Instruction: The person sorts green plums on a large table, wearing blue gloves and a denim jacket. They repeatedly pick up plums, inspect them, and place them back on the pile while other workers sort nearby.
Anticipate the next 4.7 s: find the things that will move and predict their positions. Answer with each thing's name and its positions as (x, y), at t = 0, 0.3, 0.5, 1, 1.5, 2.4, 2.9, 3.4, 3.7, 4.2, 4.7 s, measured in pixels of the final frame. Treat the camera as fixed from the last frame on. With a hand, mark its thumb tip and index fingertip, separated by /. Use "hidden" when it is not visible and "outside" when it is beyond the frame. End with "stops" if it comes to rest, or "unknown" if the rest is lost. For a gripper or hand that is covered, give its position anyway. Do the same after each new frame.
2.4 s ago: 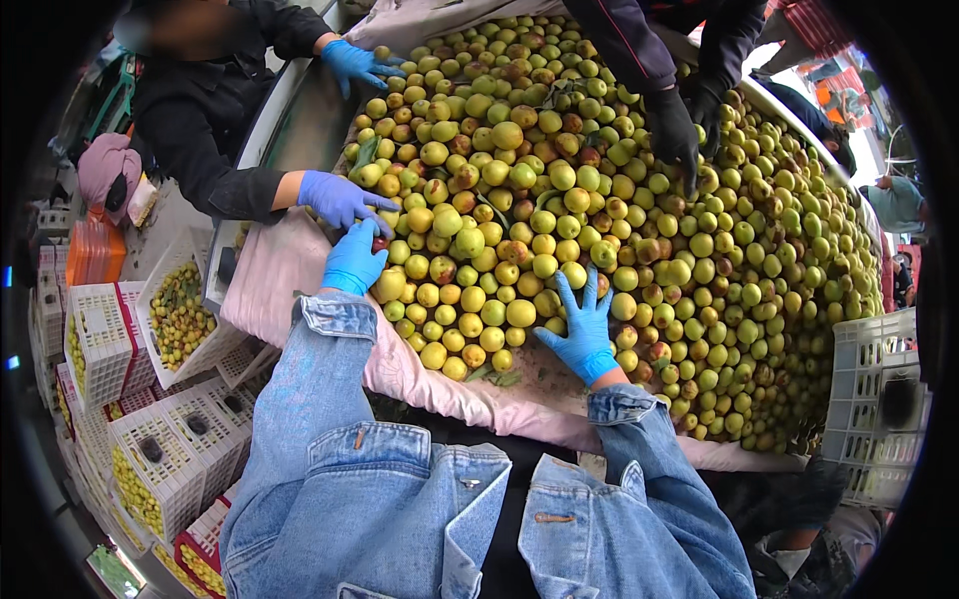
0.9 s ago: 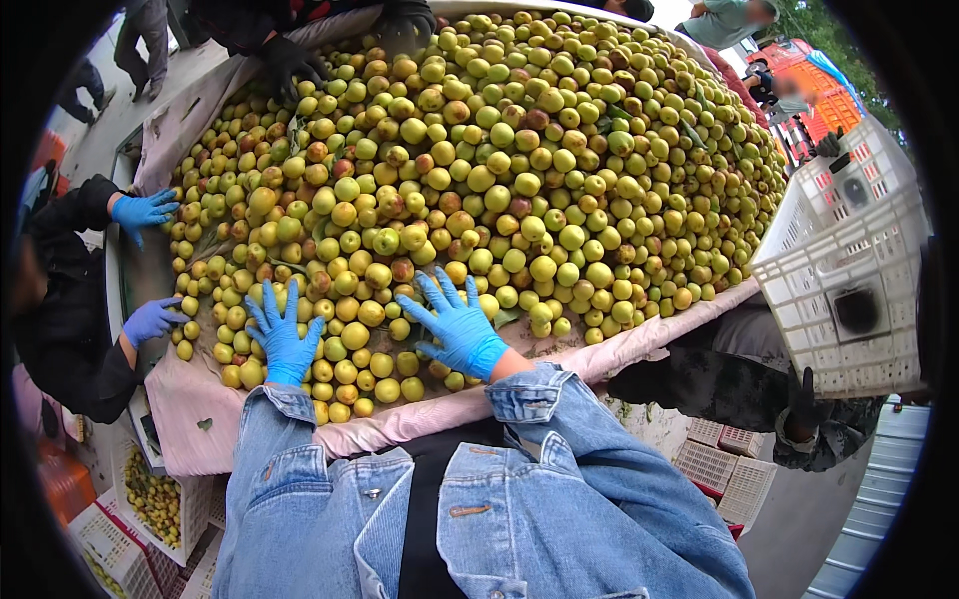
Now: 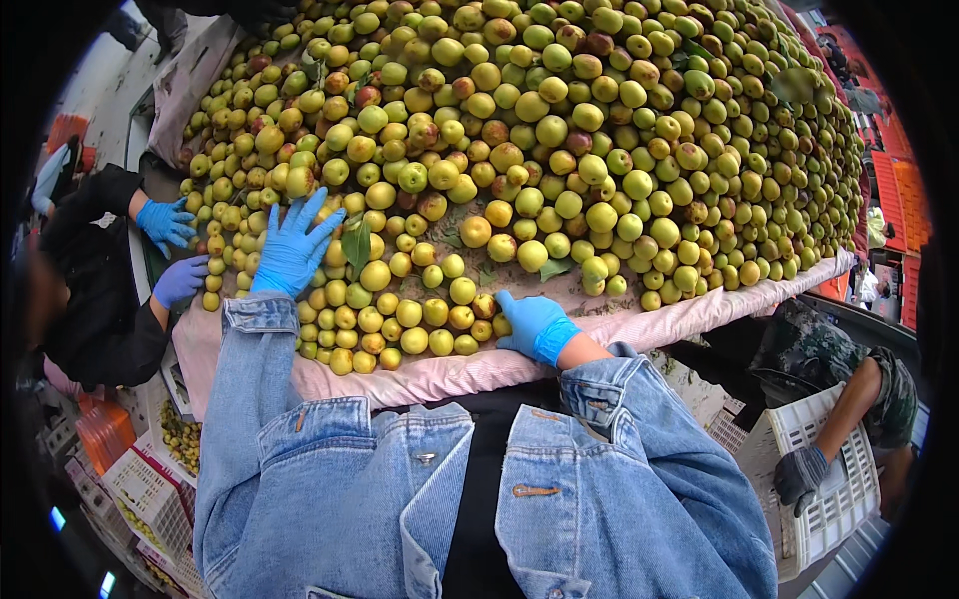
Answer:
green leaf: (556, 268) hidden hidden hidden hidden (528, 249) (507, 237) (512, 215) hidden hidden hidden
left hand: (323, 240)/(338, 211) (370, 318)/(371, 268) (416, 345)/(423, 296) (315, 274)/(320, 252) (337, 228)/(329, 183) (428, 204)/(451, 172) (251, 359)/(262, 337) (153, 466)/(150, 457) (356, 240)/(361, 214) (392, 234)/(401, 220) (320, 270)/(320, 241)
right hand: (499, 341)/(497, 297) (487, 267)/(468, 199) (452, 257)/(428, 183) (387, 262)/(349, 227) (368, 156)/(320, 140) (511, 244)/(504, 223) (488, 239)/(469, 220) (486, 216)/(474, 201) (458, 210)/(437, 187) (506, 301)/(483, 283) (466, 188)/(433, 153)

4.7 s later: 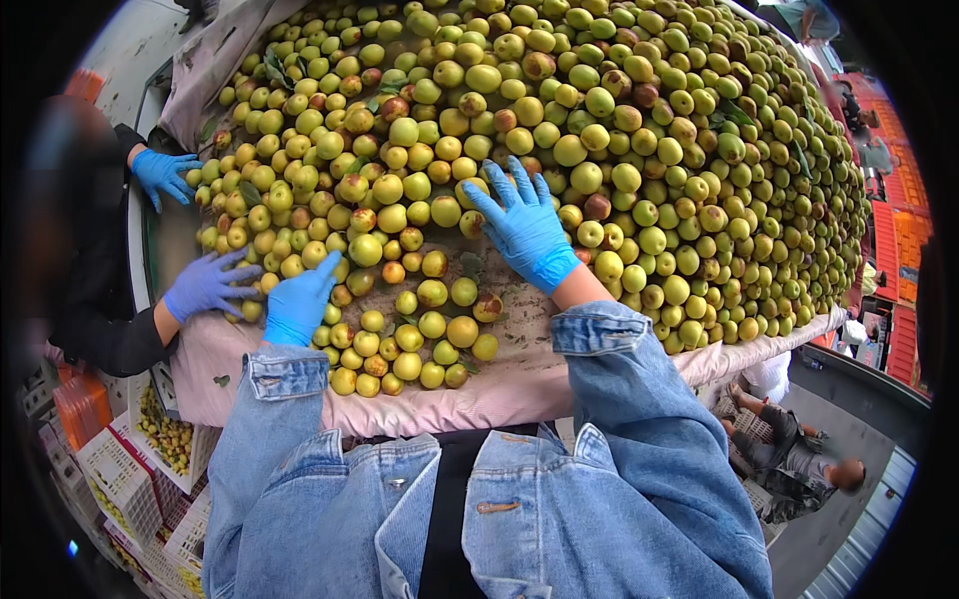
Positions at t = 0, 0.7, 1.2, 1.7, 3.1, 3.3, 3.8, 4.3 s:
left hand: (331, 282)/(334, 253) (324, 336)/(324, 312) (296, 392)/(311, 380) (137, 426)/(138, 423) (364, 186)/(363, 179) (366, 269)/(383, 234) (375, 168)/(398, 119) (313, 193)/(334, 145)
right hand: (493, 222)/(467, 182) (444, 337)/(418, 330) (499, 282)/(479, 269) (457, 297)/(440, 245) (408, 241)/(402, 193) (439, 318)/(409, 277) (409, 268)/(396, 225) (473, 185)/(476, 143)

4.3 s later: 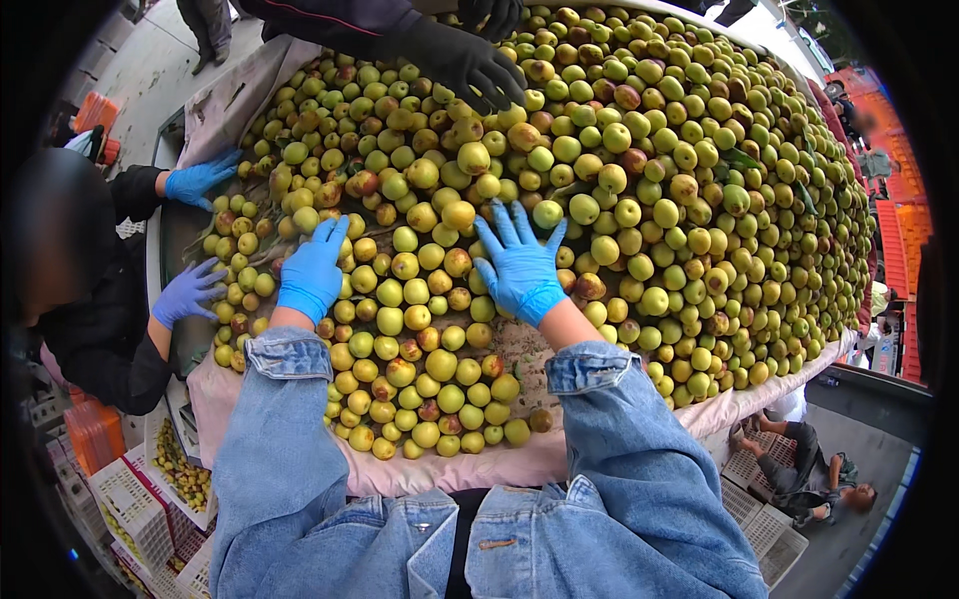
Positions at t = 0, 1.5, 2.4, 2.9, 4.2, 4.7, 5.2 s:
left hand: (325, 264)/(343, 216) (364, 341)/(373, 295) (385, 297)/(396, 266) (384, 368)/(412, 342) (232, 437)/(202, 421) (454, 378)/(461, 338) (565, 410)/(570, 362)
right hand: (481, 256)/(481, 213) (421, 258)/(420, 211) (524, 401)/(507, 357) (587, 356)/(581, 325) (590, 355)/(584, 315) (642, 356)/(636, 319) (647, 346)/(653, 308)

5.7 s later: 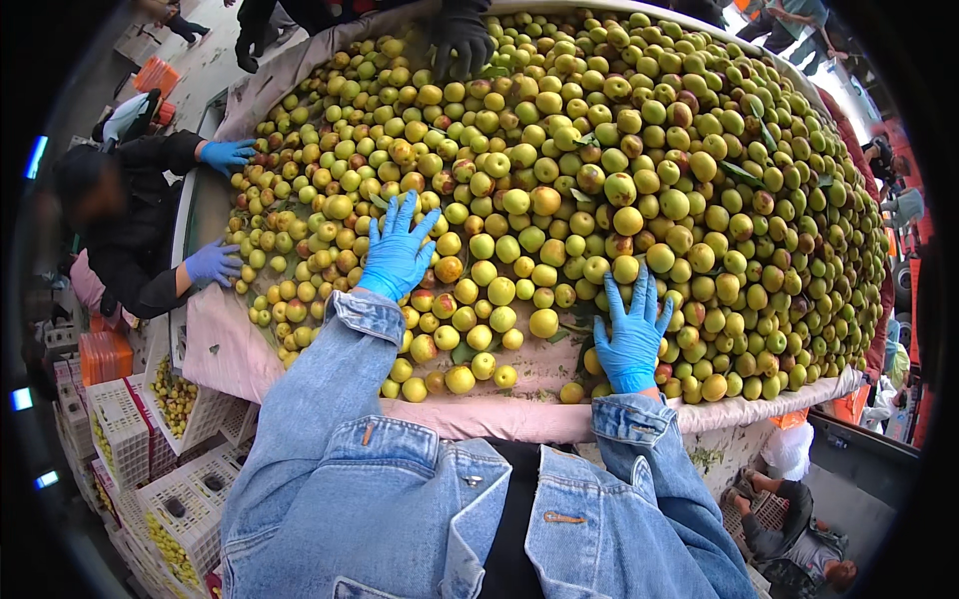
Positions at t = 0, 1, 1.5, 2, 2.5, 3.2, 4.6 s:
left hand: (425, 248)/(427, 215) (365, 224)/(367, 194) (460, 299)/(470, 259) (414, 347)/(425, 309) (484, 336)/(494, 331) (385, 380)/(408, 352) (316, 330)/(328, 315)
right hand: (603, 320)/(611, 275) (492, 342)/(468, 305) (541, 343)/(543, 290) (544, 362)/(531, 320) (554, 384)/(559, 355) (552, 405)/(565, 375) (383, 328)/(386, 324)

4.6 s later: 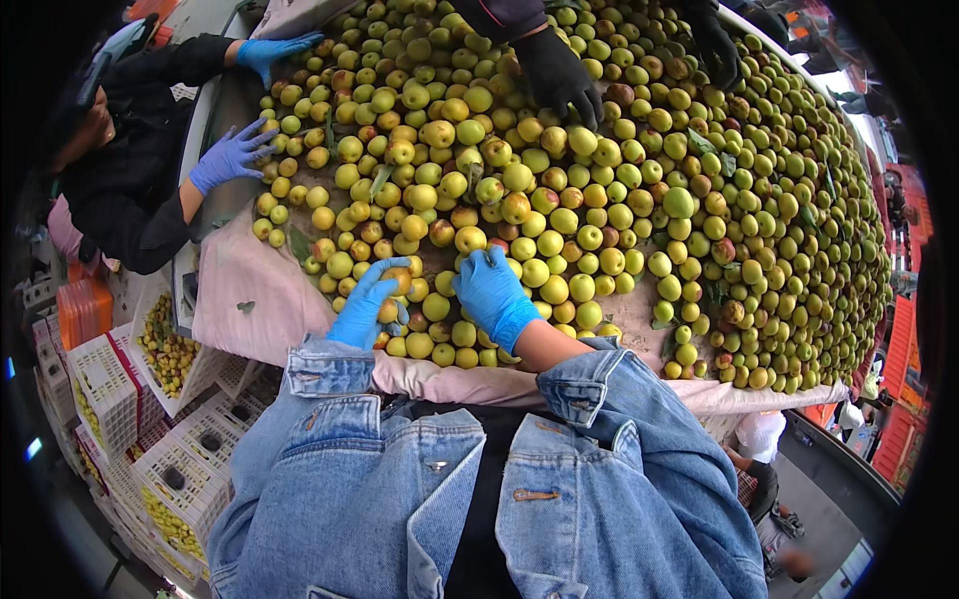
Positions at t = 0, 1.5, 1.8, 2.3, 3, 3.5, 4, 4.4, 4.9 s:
left hand: (398, 286)/(409, 268) (421, 331)/(429, 273) (361, 238)/(364, 203) (436, 223)/(444, 185) (442, 208)/(453, 172) (413, 328)/(438, 286) (358, 278)/(368, 235) (430, 354)/(454, 327) (399, 257)/(409, 216)
right hand: (472, 287)/(473, 282) (512, 339)/(506, 281) (491, 231)/(473, 202) (540, 214)/(578, 168) (544, 277)/(557, 228) (573, 376)/(548, 329) (537, 345)/(508, 314) (506, 343)/(471, 328) (567, 220)/(594, 179)

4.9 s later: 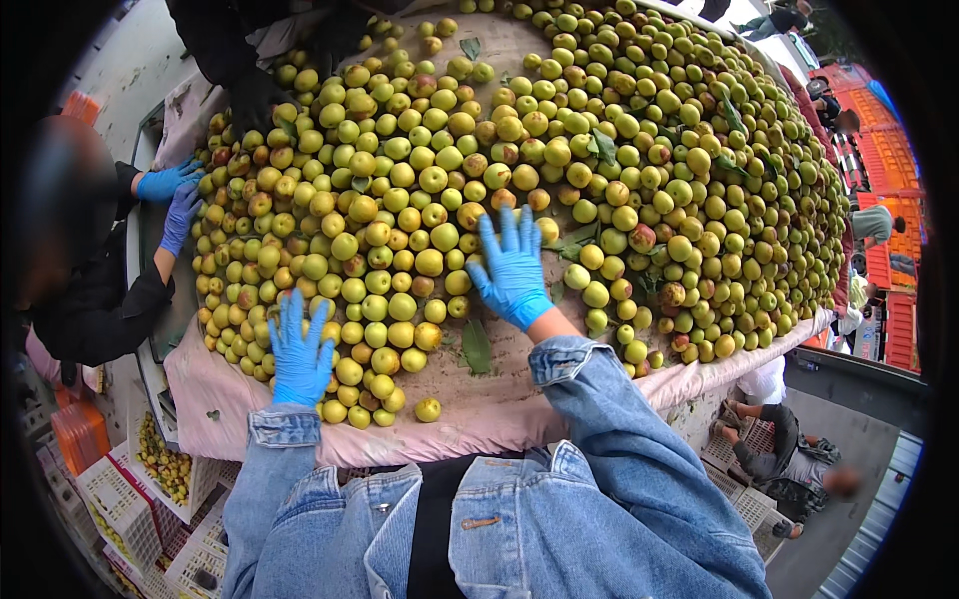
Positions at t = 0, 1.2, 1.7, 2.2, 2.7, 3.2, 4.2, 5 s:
left hand: (331, 343)/(327, 304) (413, 415)/(430, 399) (291, 336)/(287, 310) (436, 318)/(450, 289) (494, 337)/(505, 298) (390, 391)/(387, 335) (451, 397)/(454, 381) (482, 393)/(481, 389)
right hand: (473, 262)/(487, 214) (481, 390)/(443, 350) (625, 319)/(626, 267) (583, 343)/(583, 295) (609, 278)/(621, 233) (624, 372)/(614, 314) (542, 378)/(541, 358) (539, 383)/(541, 371)

